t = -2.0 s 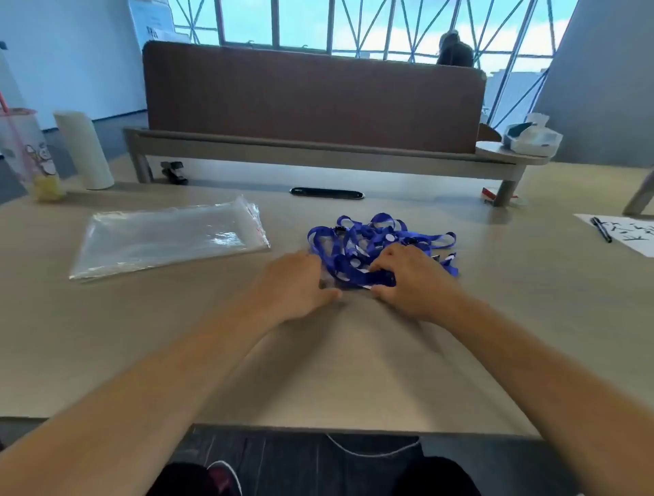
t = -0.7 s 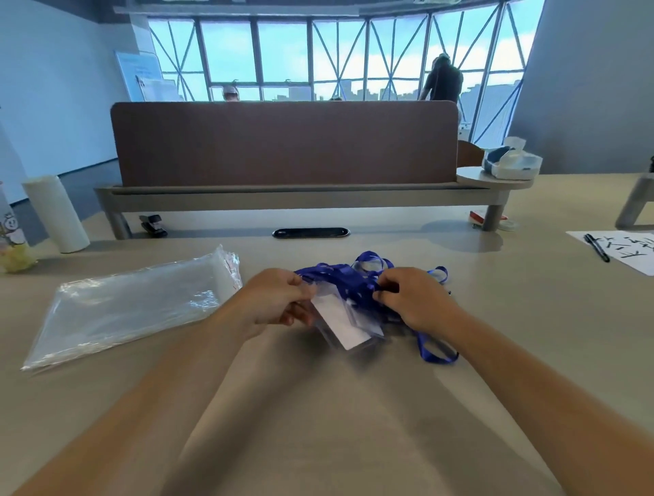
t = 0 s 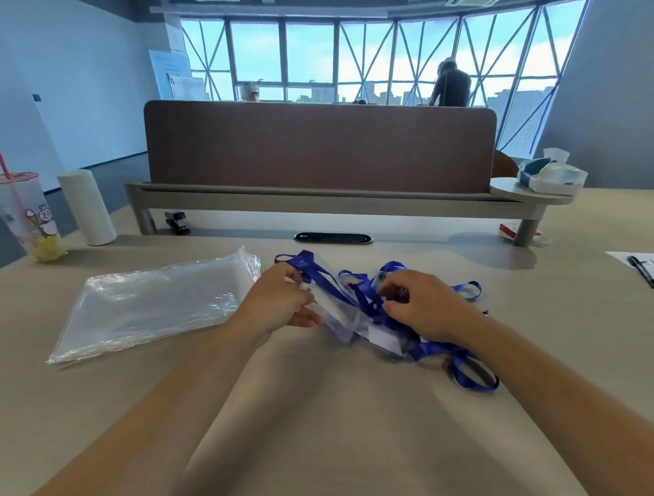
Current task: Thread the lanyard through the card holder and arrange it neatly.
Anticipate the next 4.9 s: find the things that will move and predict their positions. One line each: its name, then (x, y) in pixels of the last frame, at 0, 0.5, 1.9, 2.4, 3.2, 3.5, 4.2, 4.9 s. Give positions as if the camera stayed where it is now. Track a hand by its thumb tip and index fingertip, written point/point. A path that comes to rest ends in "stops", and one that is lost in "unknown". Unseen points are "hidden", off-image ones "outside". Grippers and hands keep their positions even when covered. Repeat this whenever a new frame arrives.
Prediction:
clear card holder with white card: (332, 311) (326, 311) (334, 290) (329, 300) (286, 244) (310, 286) (280, 235) (322, 289)
blue lanyard with black clip: (325, 278) (312, 259) (325, 253) (310, 267) (284, 271) (308, 280) (276, 255) (303, 279)
left hand: (312, 299)/(311, 279) (313, 276)/(314, 278) (306, 269)/(305, 277) (301, 278)/(306, 278) (257, 238)/(262, 235) (288, 267)/(293, 264) (249, 243)/(251, 240) (292, 263)/(292, 262)
right hand: (384, 302)/(377, 296) (313, 273)/(314, 247) (325, 250)/(322, 257) (320, 259)/(316, 261) (301, 268)/(298, 270) (322, 242)/(317, 244) (302, 274)/(294, 281) (305, 260)/(303, 255)

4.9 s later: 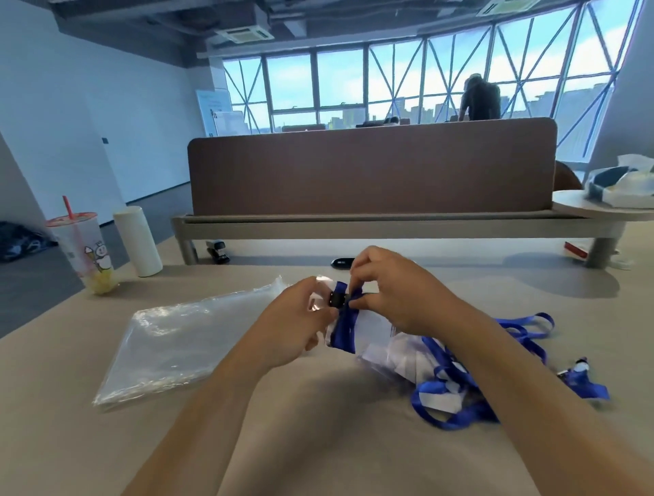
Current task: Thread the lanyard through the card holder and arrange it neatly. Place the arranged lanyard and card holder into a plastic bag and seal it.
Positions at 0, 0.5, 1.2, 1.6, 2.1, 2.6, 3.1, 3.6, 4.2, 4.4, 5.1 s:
clear card holder with white card: (366, 331) (356, 336) (354, 341) (353, 341) (359, 319) (357, 338) (348, 337) (309, 338) (284, 356) (280, 361) (261, 339)
blue lanyard with black clip: (345, 319) (334, 324) (335, 328) (332, 326) (338, 303) (332, 327) (329, 318) (317, 309) (298, 330) (293, 337) (267, 332)
clear zip bag with red seal: (194, 337) (194, 337) (194, 337) (191, 345) (215, 337) (221, 341) (241, 339) (258, 342) (270, 348) (274, 351) (259, 322)
left hand: (333, 301)/(333, 301) (319, 297)/(324, 295) (278, 347)/(282, 337) (292, 335)/(273, 352) (295, 330)/(280, 332) (290, 320)/(293, 333) (311, 327)/(314, 340) (304, 321)/(310, 333) (289, 318)/(292, 328) (281, 327)/(285, 333) (218, 296)/(223, 296)
right hand: (346, 298)/(344, 293) (340, 298)/(338, 285) (336, 305)/(341, 294) (331, 304)/(336, 290) (341, 276)/(347, 265) (328, 297)/(336, 289) (328, 293)/(339, 290) (321, 302)/(325, 303) (324, 309)/(320, 269) (318, 302)/(309, 277) (313, 265)/(308, 272)

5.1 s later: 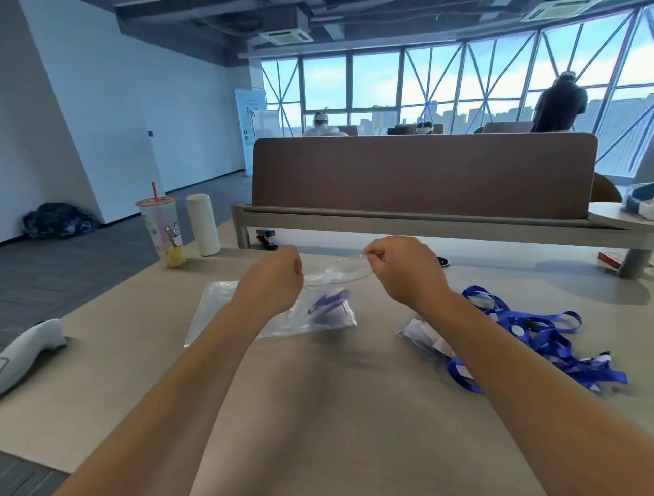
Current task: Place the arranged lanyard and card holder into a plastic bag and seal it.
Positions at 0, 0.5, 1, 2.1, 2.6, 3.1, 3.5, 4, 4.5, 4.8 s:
clear card holder with white card: (325, 307) (303, 317) (296, 322) (294, 319) (289, 321) (291, 333) (286, 334) (288, 336) (293, 330) (297, 326)
blue lanyard with black clip: (330, 302) (307, 312) (305, 322) (304, 319) (296, 320) (306, 329) (299, 331) (300, 334) (304, 325) (306, 325)
clear zip bag with red seal: (327, 291) (310, 304) (301, 307) (296, 312) (292, 307) (300, 317) (302, 315) (305, 311) (301, 307) (301, 285)
left hand: (292, 269)/(295, 269) (302, 281)/(280, 268) (281, 268)/(280, 270) (284, 276)/(283, 276) (266, 270)/(262, 274) (288, 281)/(295, 284) (302, 273)/(303, 264) (302, 270)/(296, 274) (252, 275)/(251, 282) (248, 248)/(256, 249)
right hand: (372, 249)/(365, 256) (359, 274)/(360, 270) (314, 272)/(315, 270) (288, 278)/(286, 279) (319, 276)/(318, 281) (310, 282)/(312, 283) (323, 276)/(322, 279) (345, 265)/(342, 271) (368, 257)/(362, 262) (372, 224)/(364, 229)

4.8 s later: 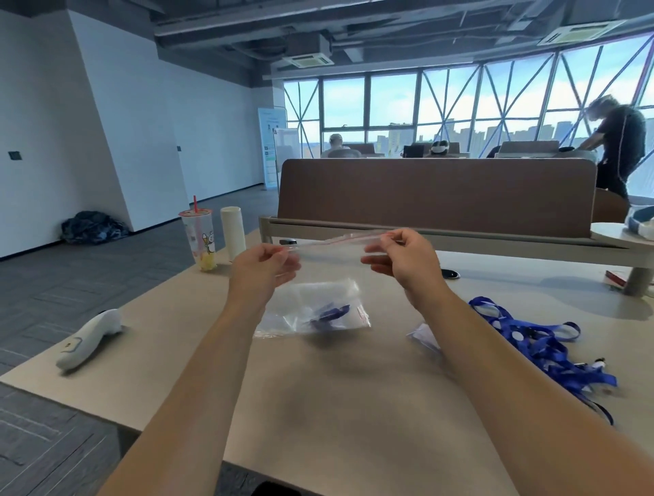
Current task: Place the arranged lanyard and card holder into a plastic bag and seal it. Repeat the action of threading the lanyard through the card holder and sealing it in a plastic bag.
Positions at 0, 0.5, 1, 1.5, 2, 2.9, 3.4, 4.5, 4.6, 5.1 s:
clear card holder with white card: (323, 316) (370, 270) (641, 386) outside outside outside outside stops
blue lanyard with black clip: (331, 314) (385, 271) outside outside outside outside outside stops
clear zip bag with red seal: (327, 283) (388, 223) outside outside outside outside outside stops
clear card holder with white card: hidden hidden hidden hidden hidden hidden hidden (455, 337) (455, 335) (438, 318)
tangled pile of blue lanyards and card holders: (521, 345) (521, 345) (521, 345) (521, 345) (521, 345) (521, 345) (521, 345) (507, 352) stops
left hand: (283, 253)/(289, 254) (333, 146)/(338, 148) (533, 167)/(540, 176) outside outside (641, 345)/(639, 335) (580, 332)/(568, 328) (465, 353)/(439, 341) (463, 347)/(438, 340) (433, 306)/(420, 305)
right hand: (386, 236)/(379, 240) (455, 142)/(449, 145) outside outside outside outside (651, 334)/outside (480, 333)/(476, 326) (484, 332)/(476, 326) (482, 323)/(473, 323)

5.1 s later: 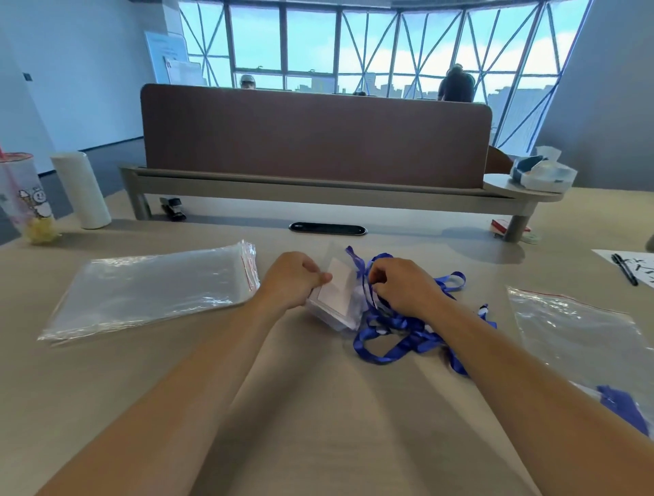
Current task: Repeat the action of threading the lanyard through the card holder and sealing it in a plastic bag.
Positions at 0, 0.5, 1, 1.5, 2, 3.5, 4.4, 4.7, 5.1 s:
clear card holder with white card: (336, 282) (294, 262) (288, 257) (279, 251) (296, 261) (294, 256) (307, 259) (298, 262) (288, 261)
blue lanyard with black clip: hidden (344, 272) (339, 278) (327, 264) (322, 265) (317, 267) (310, 262) (300, 255) (289, 238)
tangled pile of blue lanyards and card holders: (404, 317) (381, 313) (361, 292) stops
left hand: (330, 270)/(318, 268) (263, 229)/(271, 240) (263, 250)/(271, 245) (258, 246)/(262, 237) (270, 254)/(279, 247) (267, 240)/(282, 233) (286, 236)/(288, 229) (279, 240)/(276, 229) (277, 237)/(272, 227)
right hand: (382, 283)/(372, 284) (356, 272)/(359, 276) (340, 276)/(338, 271) (302, 236)/(302, 238) (311, 242)/(292, 247) (308, 247)/(306, 251) (302, 234)/(301, 237) (293, 237)/(295, 220) (296, 254)/(301, 262)

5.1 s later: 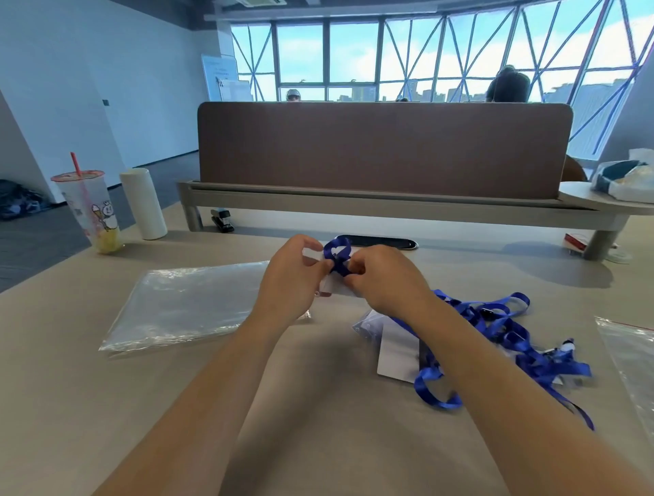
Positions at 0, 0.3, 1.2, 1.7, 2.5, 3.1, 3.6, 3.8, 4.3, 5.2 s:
clear card holder with white card: (338, 280) (355, 288) (351, 315) (330, 253) (364, 293) (366, 306) (372, 274) (375, 266) (357, 266) (342, 252)
blue lanyard with black clip: (340, 256) (364, 248) (353, 274) (334, 278) (355, 281) (347, 288) (365, 244) (372, 232) (354, 241) (342, 261)
tangled pile of blue lanyards and card holders: (475, 340) (475, 340) (475, 340) (475, 340) (475, 340) (475, 340) (475, 340) (475, 340) (448, 326) (408, 336)
left hand: (328, 255)/(322, 244) (334, 265)/(332, 248) (330, 284)/(335, 269) (305, 250)/(296, 242) (342, 266)/(340, 253) (349, 274)/(343, 264) (344, 239)/(339, 233) (346, 232)/(339, 225) (334, 237)/(326, 232) (314, 227)/(302, 221)
right hand: (347, 273)/(353, 283) (391, 241)/(389, 245) (364, 267)/(355, 269) (338, 302)/(339, 306) (369, 252)/(358, 246) (356, 264)/(352, 256) (404, 249)/(397, 258) (410, 235)/(405, 246) (388, 248)/(367, 234) (382, 273)/(394, 291)

